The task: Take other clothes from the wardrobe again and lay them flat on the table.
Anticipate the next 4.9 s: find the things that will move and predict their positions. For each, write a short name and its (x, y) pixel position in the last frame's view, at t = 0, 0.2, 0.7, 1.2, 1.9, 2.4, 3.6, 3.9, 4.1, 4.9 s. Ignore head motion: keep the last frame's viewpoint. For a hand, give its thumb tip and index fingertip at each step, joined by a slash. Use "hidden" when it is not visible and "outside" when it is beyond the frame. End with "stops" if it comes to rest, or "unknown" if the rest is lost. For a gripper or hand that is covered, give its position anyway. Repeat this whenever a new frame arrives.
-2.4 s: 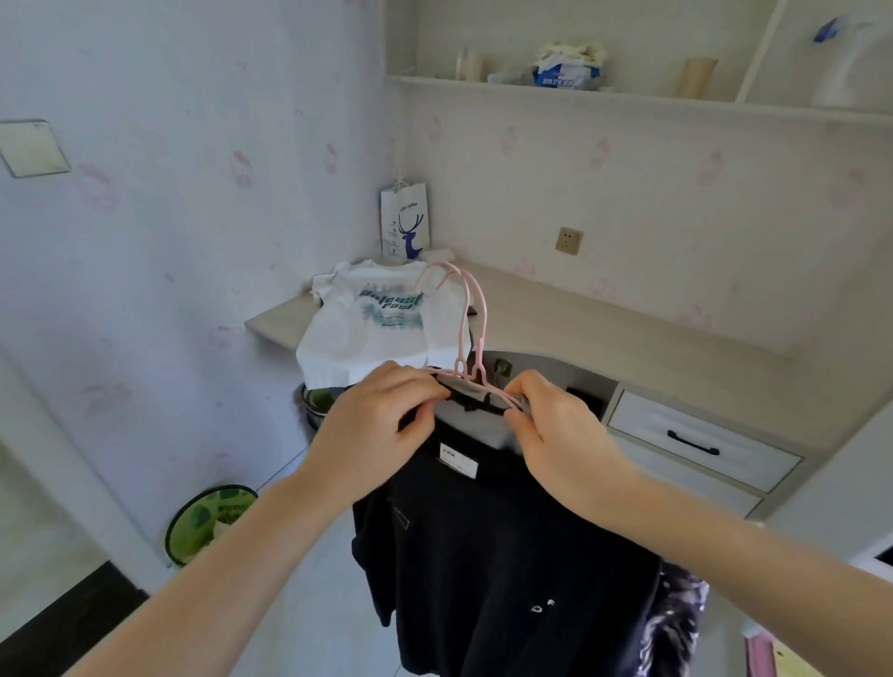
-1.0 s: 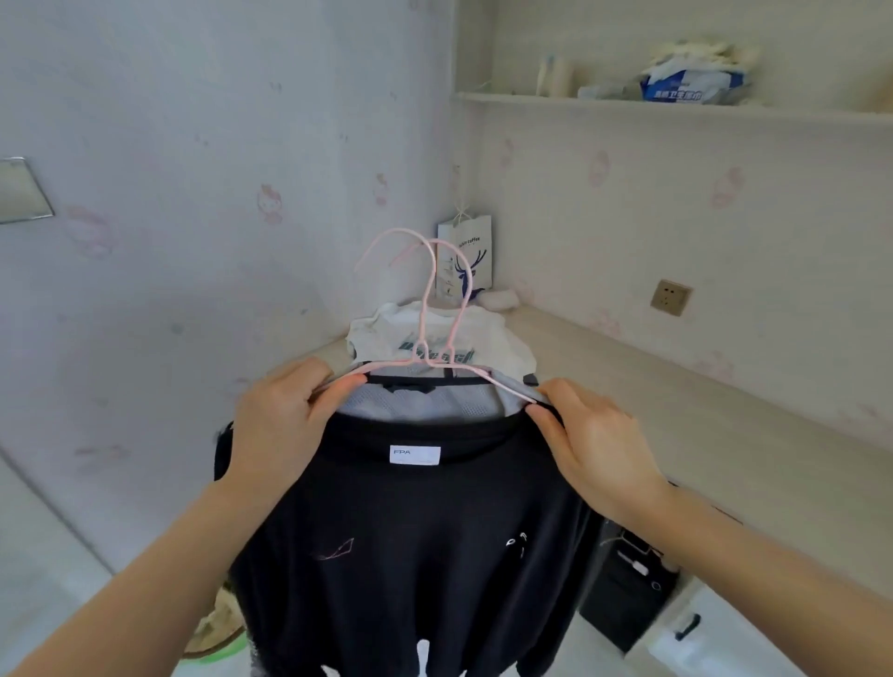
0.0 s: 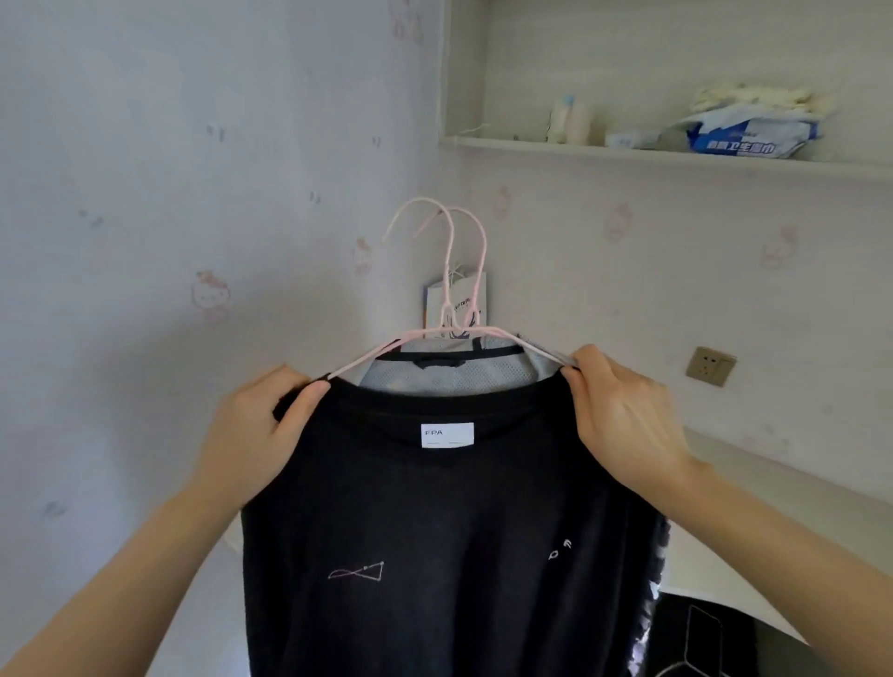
black sweatshirt and camouflage top on pink hangers: (446, 530) (444, 482) (443, 404) (437, 444) (438, 499) (440, 495) (442, 513) (430, 514) stops
left hand: (320, 385)/(319, 403) (335, 328)/(334, 342) (378, 274)/(377, 279) (389, 322)/(384, 330) (389, 384)/(387, 389) (391, 373)/(389, 377) (392, 400)/(387, 386) (394, 402)/(388, 396) (399, 407)/(395, 398) (453, 505)/(456, 497)
right hand: (575, 367)/(588, 385) (548, 320)/(562, 333) (510, 272)/(512, 278) (486, 323)/(486, 326) (476, 385)/(472, 377) (478, 375)/(474, 369) (483, 393)/(478, 377) (497, 401)/(494, 389) (505, 405)/(502, 396) (510, 522)/(516, 513)

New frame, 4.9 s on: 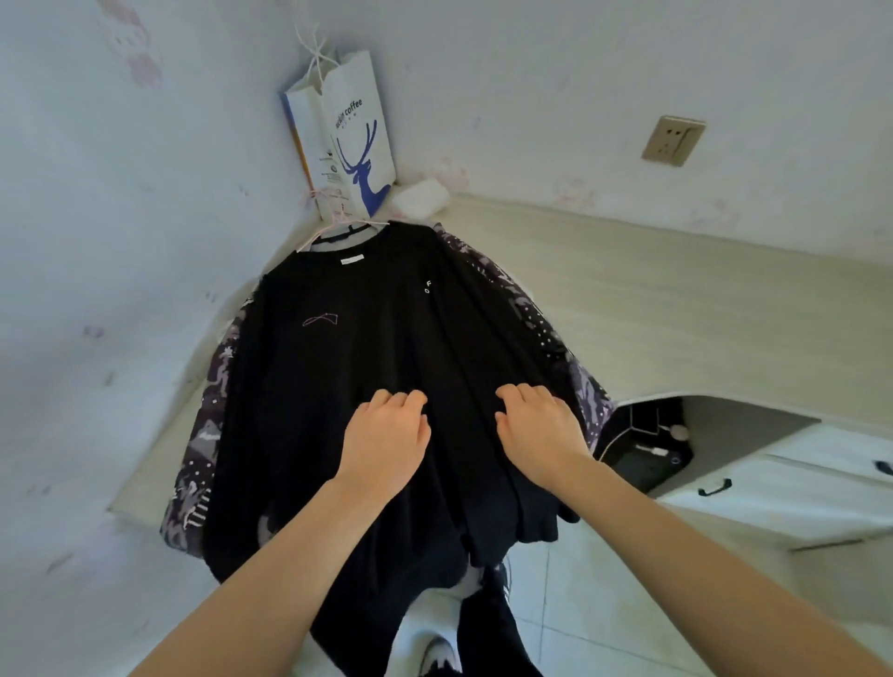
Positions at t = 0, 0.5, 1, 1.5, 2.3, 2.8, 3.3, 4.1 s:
left hand: (423, 412)/(423, 398) (621, 541)/(619, 520) outside outside outside outside outside outside
right hand: (498, 410)/(500, 393) (697, 585)/(694, 556) outside outside outside outside outside outside

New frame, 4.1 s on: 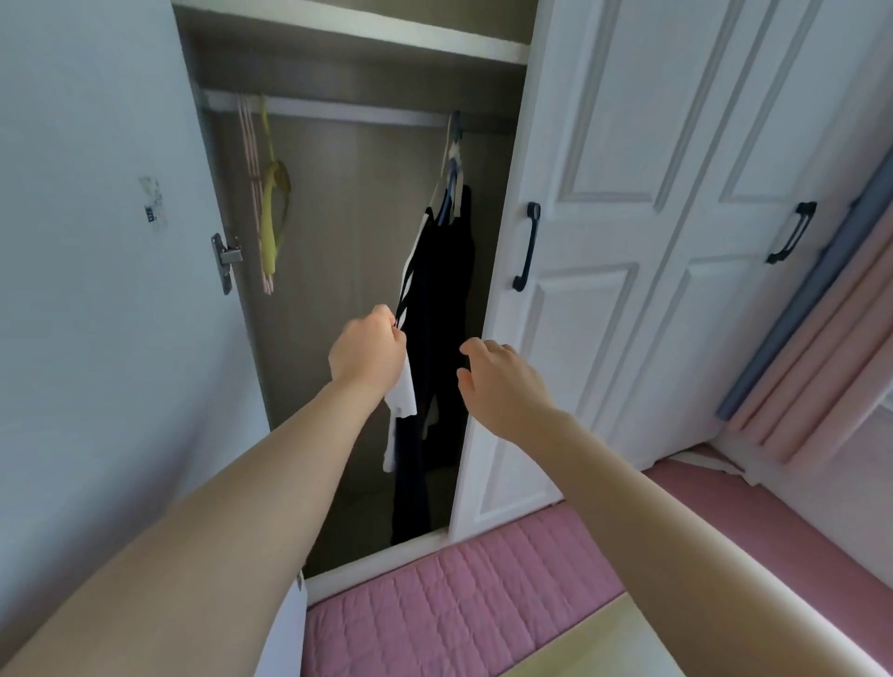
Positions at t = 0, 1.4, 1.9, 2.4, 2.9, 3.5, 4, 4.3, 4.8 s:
white T-shirt with red letters on pink hanger: (403, 363) (403, 363) (402, 335) (407, 334) (396, 334) (398, 320) (399, 362) (402, 405) (410, 432)
black drawstring trousers on blue hanger: (441, 335) (434, 325) (436, 326) (437, 328) (428, 330) (437, 319) (445, 356) (447, 383) (469, 374)
left hand: (383, 327)/(386, 324) (408, 251)/(404, 252) (421, 245)/(413, 237) (428, 221)/(431, 205) (418, 202)/(422, 201) (412, 194)/(416, 191) (411, 229)/(417, 231) (410, 252)/(417, 257) (414, 219)/(425, 220)
right hand: (466, 362)/(467, 353) (429, 227)/(451, 224) (433, 233)/(443, 234) (453, 224)/(457, 235) (444, 219)/(452, 219) (454, 195)/(454, 195) (464, 239)/(462, 236) (469, 263)/(463, 259) (495, 216)/(482, 228)

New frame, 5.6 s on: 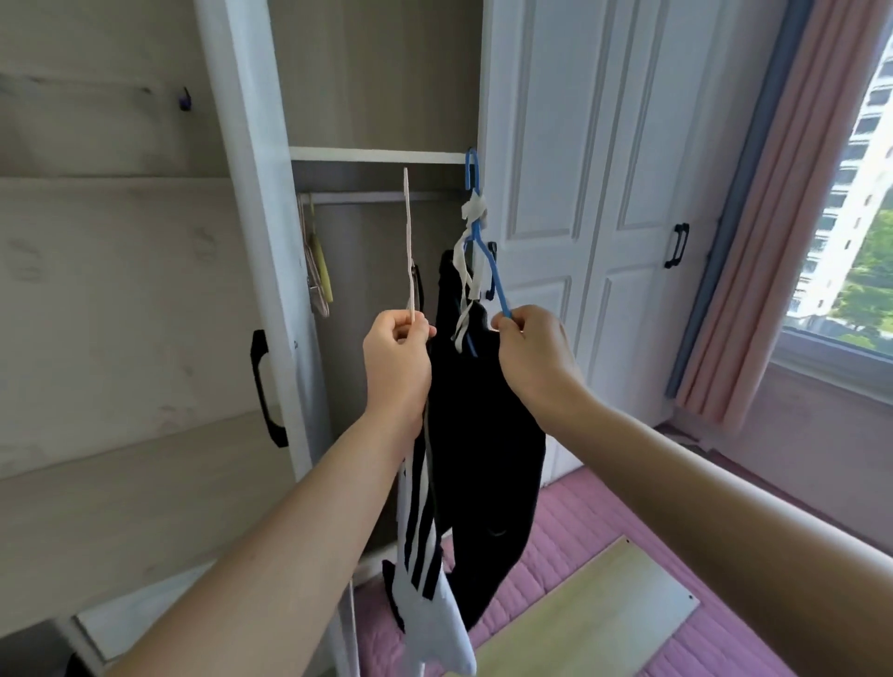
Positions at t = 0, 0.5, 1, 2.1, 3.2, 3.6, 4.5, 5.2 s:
white T-shirt with red letters on pink hanger: (421, 530) outside outside hidden hidden hidden hidden hidden
black drawstring trousers on blue hanger: (484, 461) outside outside hidden hidden hidden hidden hidden
left hand: (415, 315)/(425, 316) (387, 421)/(400, 403) (379, 629)/(375, 623) unknown
right hand: (508, 316)/(492, 323) (502, 418)/(474, 423) outside unknown

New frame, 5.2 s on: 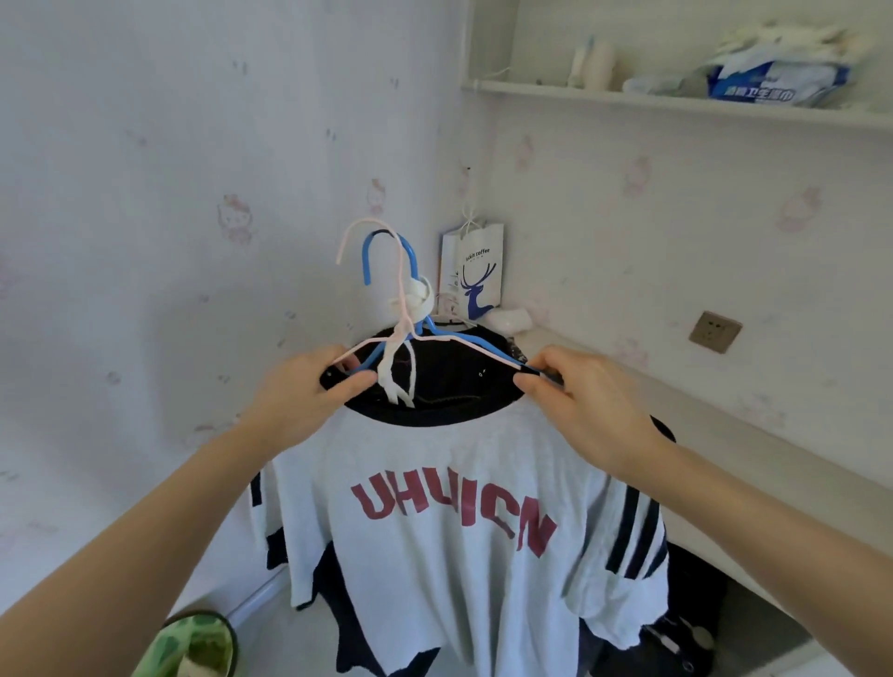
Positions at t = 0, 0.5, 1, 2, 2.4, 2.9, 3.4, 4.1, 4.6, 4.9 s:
white T-shirt with red letters on pink hanger: (453, 530) (426, 447) (408, 350) (441, 336) (444, 375) (444, 414) (443, 429) (440, 427) (428, 425) (428, 425)
black drawstring trousers on blue hanger: (356, 614) (305, 506) (275, 386) (351, 349) (347, 389) (335, 428) (412, 447) (525, 475) (477, 542) (477, 542)
left hand: (368, 373)/(357, 380) (337, 272)/(317, 288) (340, 170)/(343, 168) (415, 217)/(412, 221) (422, 264)/(418, 268) (408, 315)/(413, 309) (408, 326)/(411, 322) (418, 327)/(415, 317) (424, 341)/(425, 334) (434, 355)/(436, 350)
right hand: (517, 372)/(525, 388) (492, 267)/(498, 277) (484, 184)/(490, 193) (490, 222)/(494, 227) (486, 272)/(488, 276) (478, 312)/(481, 314) (481, 326)/(482, 326) (483, 326)/(484, 318) (476, 334)/(481, 330) (475, 359)/(484, 354)

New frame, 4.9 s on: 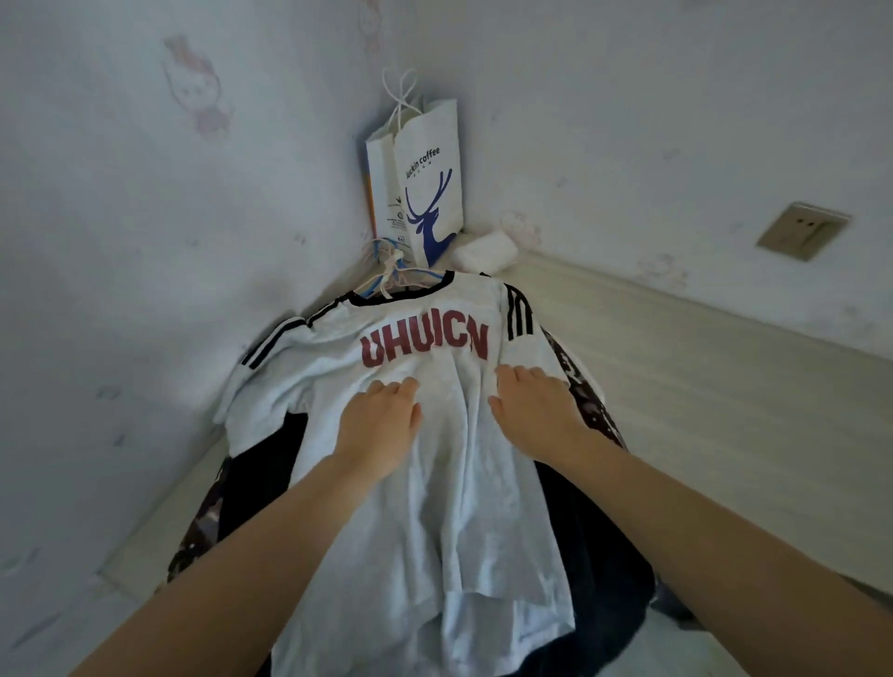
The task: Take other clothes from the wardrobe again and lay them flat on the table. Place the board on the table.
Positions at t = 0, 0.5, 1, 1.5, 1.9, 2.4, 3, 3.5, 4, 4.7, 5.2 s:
left hand: (417, 398)/(415, 380) (518, 528)/(514, 502) outside unknown
right hand: (491, 392)/(500, 370) (601, 556)/(612, 533) outside unknown

